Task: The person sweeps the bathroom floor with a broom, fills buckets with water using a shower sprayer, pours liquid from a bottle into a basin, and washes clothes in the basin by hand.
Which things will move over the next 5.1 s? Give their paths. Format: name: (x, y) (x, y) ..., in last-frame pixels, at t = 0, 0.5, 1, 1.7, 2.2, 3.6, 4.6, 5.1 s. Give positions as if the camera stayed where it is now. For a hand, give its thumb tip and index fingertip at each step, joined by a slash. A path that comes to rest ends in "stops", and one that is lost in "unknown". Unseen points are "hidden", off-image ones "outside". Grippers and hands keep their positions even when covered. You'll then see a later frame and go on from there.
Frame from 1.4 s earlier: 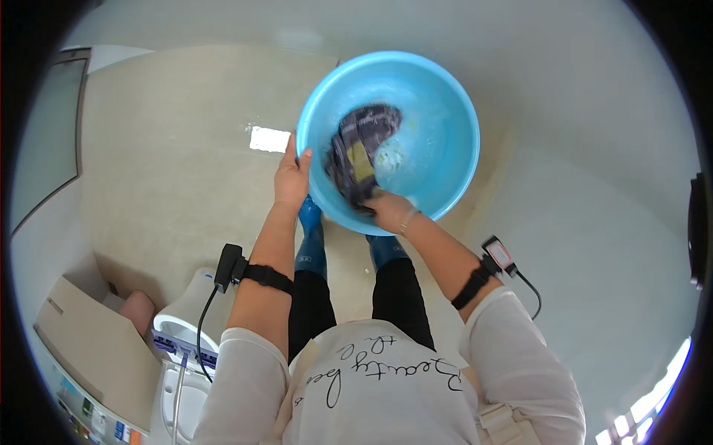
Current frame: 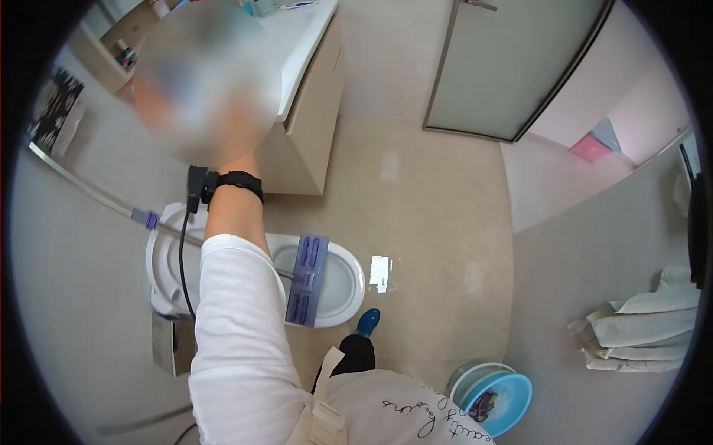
clear plastic bottle with white cap: hidden (250, 61) (475, 344) (497, 419) hidden (502, 429) (473, 327) (265, 96)

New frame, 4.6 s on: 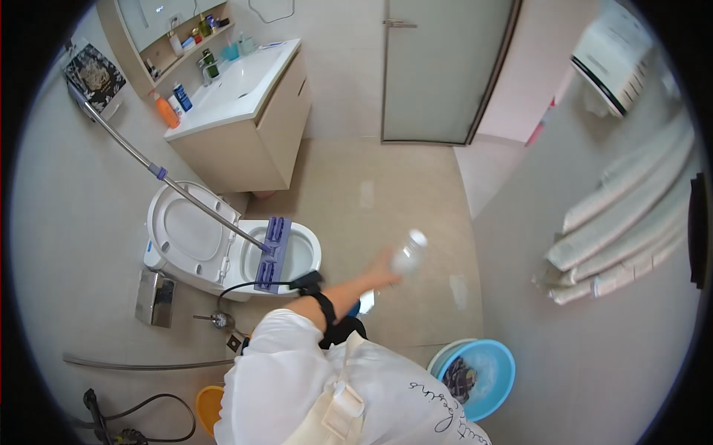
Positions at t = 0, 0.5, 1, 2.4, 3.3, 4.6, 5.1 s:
dark patterned cloth: (459, 378) (459, 378) (459, 378) (466, 372) (474, 360) (468, 378) (460, 357)
clear plastic bottle with white cap: (407, 256) (240, 65) (288, 74) stops
left hand: (400, 277)/(392, 248) (246, 95)/(228, 93) (263, 109)/(247, 112) (467, 355)/(469, 354) (491, 359)/(475, 355) (464, 381)/(461, 369) (463, 338)/(456, 337)
right hand: (468, 420)/(468, 418) (460, 398)/(462, 397) (447, 388)/(454, 386) (496, 392)/(493, 393) (484, 376)/(490, 381) (471, 391)/(477, 389) (482, 375)/(490, 373)

